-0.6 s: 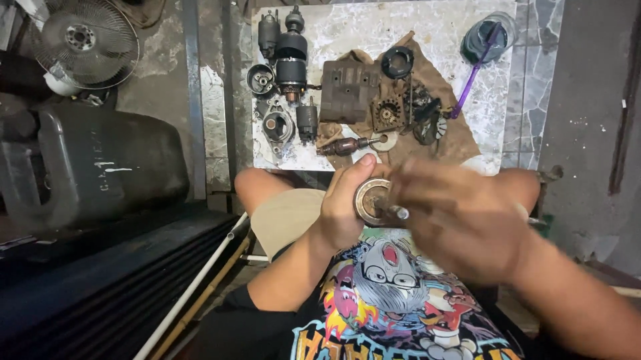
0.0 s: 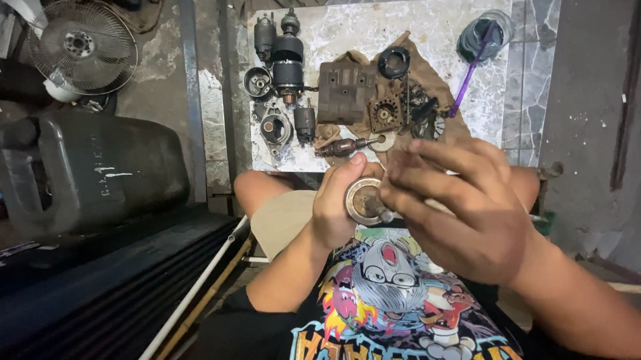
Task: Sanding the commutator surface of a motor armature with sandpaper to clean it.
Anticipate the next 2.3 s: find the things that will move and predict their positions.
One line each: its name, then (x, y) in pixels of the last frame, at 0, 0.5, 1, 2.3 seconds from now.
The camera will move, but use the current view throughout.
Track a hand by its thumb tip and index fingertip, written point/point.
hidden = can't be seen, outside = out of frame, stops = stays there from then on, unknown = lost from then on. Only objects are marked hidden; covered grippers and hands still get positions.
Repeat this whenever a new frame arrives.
motor armature with round bearing and shaft: (368, 201) (381, 210) (370, 200) (381, 187)
piece of brown sandpaper: (403, 164) (412, 171) (409, 171) (421, 178)
left hand: (353, 158)/(378, 194) (369, 166)/(397, 196) (355, 157)/(382, 192) (347, 155)/(397, 166)
right hand: (396, 207)/(384, 191) (403, 208)/(395, 187) (392, 208)/(387, 193) (401, 192)/(412, 200)

